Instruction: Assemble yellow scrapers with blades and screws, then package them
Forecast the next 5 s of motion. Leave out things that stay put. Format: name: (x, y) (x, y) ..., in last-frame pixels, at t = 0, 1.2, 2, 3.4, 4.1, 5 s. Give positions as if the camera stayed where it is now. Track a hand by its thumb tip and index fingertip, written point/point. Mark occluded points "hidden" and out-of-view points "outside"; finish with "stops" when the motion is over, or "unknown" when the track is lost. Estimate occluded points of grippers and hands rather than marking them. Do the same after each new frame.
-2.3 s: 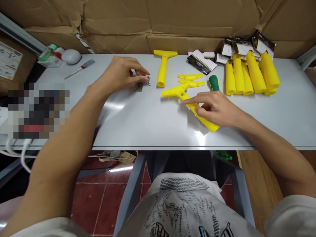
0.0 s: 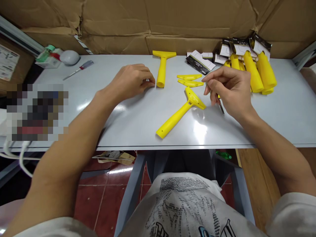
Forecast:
yellow scraper handle: (180, 114) (180, 114) (180, 114) (180, 114) (179, 114) (170, 103)
metal scraper blade: hidden (137, 80) (129, 75) (189, 97) (209, 79) (197, 94)
left hand: (153, 81)/(154, 85) (133, 79)/(130, 79) (125, 79)/(123, 78) (186, 106)/(181, 108) (184, 113)/(185, 99) (172, 104)/(183, 99)
right hand: (201, 80)/(204, 83) (202, 91)/(196, 93) (202, 94)/(194, 94) (183, 94)/(194, 96) (205, 67)/(214, 81) (187, 90)/(201, 88)

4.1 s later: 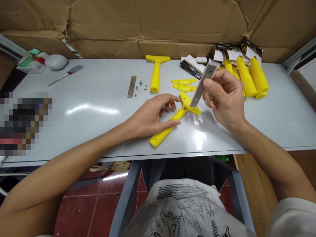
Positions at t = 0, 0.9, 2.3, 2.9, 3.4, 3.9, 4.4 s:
yellow scraper handle: (174, 120) (165, 109) (151, 112) (154, 112) (154, 109) (156, 109) (157, 110)
metal scraper blade: (203, 86) (191, 101) (183, 111) (185, 110) (185, 99) (187, 98) (190, 114)
yellow blade clamp plate: (184, 88) (184, 88) (183, 87) (204, 74) (194, 101) (190, 102) (188, 100)
left hand: (179, 120)/(180, 105) (167, 110)/(178, 105) (166, 114)/(182, 113) (167, 114)/(183, 113) (168, 109)/(181, 106) (166, 109)/(184, 103) (167, 109)/(182, 105)
right hand: (198, 75)/(209, 87) (180, 98)/(196, 94) (193, 91)/(185, 89) (206, 76)/(206, 67) (189, 103)/(193, 85) (185, 105)/(195, 88) (180, 98)/(189, 98)

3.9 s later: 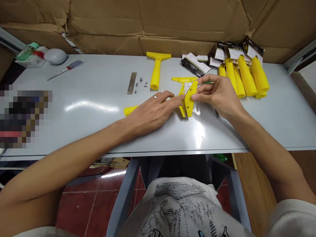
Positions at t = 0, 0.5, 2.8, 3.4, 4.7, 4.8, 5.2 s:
yellow scraper handle: (156, 107) (156, 107) (106, 67) (116, 71) (112, 68) stops
metal scraper blade: (187, 95) (190, 112) (119, 38) (129, 41) (125, 42) stops
yellow blade clamp plate: (190, 99) (188, 97) (113, 42) (124, 46) (120, 46) stops
left hand: (166, 107)/(184, 101) (167, 107)/(182, 102) (124, 43)/(110, 44) (124, 45)/(119, 46) (125, 46)/(117, 46) (126, 46)/(117, 46) (132, 51)/(116, 48)
right hand: (184, 102)/(195, 85) (180, 95)/(189, 96) unknown

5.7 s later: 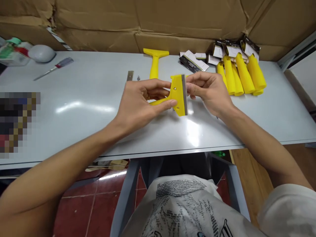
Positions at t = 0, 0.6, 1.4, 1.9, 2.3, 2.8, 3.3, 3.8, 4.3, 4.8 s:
yellow scraper handle: (157, 102) (159, 106) (140, 99) (146, 112) (157, 125) (152, 126) (154, 128) (159, 113) (160, 109) (160, 106)
metal scraper blade: (185, 95) (186, 99) (160, 63) (172, 85) (185, 100) (182, 96) (183, 96) (185, 101) (187, 97) (189, 92)
yellow blade clamp plate: (178, 95) (179, 100) (153, 69) (166, 88) (179, 104) (176, 104) (177, 104) (179, 104) (179, 100) (181, 96)
left hand: (183, 102)/(174, 87) (187, 108)/(173, 97) (174, 86)/(152, 71) (176, 96)/(161, 87) (187, 114)/(174, 101) (177, 113)/(173, 103) (178, 113)/(174, 103) (173, 113)/(175, 105) (183, 107)/(176, 100) (186, 102)/(178, 96)
right hand: (178, 87)/(182, 85) (172, 94)/(182, 96) (178, 86)/(187, 93) (184, 94)/(185, 96) (180, 95)/(174, 100) (178, 99)/(176, 105) (178, 98)/(173, 102) (173, 109)/(179, 92) (180, 100)/(179, 94) (177, 97)/(179, 92)

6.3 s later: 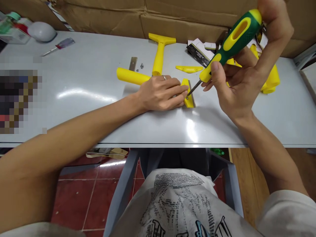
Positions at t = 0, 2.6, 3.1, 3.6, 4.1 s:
green and yellow screwdriver: (227, 50) hidden hidden (201, 35) (204, 21)
left hand: (182, 103)/(181, 99) (180, 92)/(179, 92) (180, 93)/(180, 91) (182, 93)/(180, 91) (183, 93)/(181, 92)

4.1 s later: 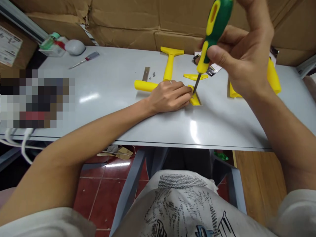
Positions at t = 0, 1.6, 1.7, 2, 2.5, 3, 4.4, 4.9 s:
yellow scraper handle: (164, 90) (174, 96) (174, 96) (174, 94) (170, 95) stops
metal scraper blade: (197, 96) (204, 97) (204, 98) (204, 99) (200, 99) stops
yellow blade clamp plate: (194, 97) (200, 98) (200, 99) (199, 99) stops
green and yellow screwdriver: (209, 43) (245, 55) (241, 59) (231, 67) (222, 70) (230, 69) (221, 70) (222, 67)
left hand: (190, 99)/(188, 98) (191, 100)/(198, 101) (190, 100)/(197, 96) (189, 99)/(193, 97) (188, 99)/(194, 99) stops
right hand: (200, 51)/outside (241, 56)/(253, 17) unknown

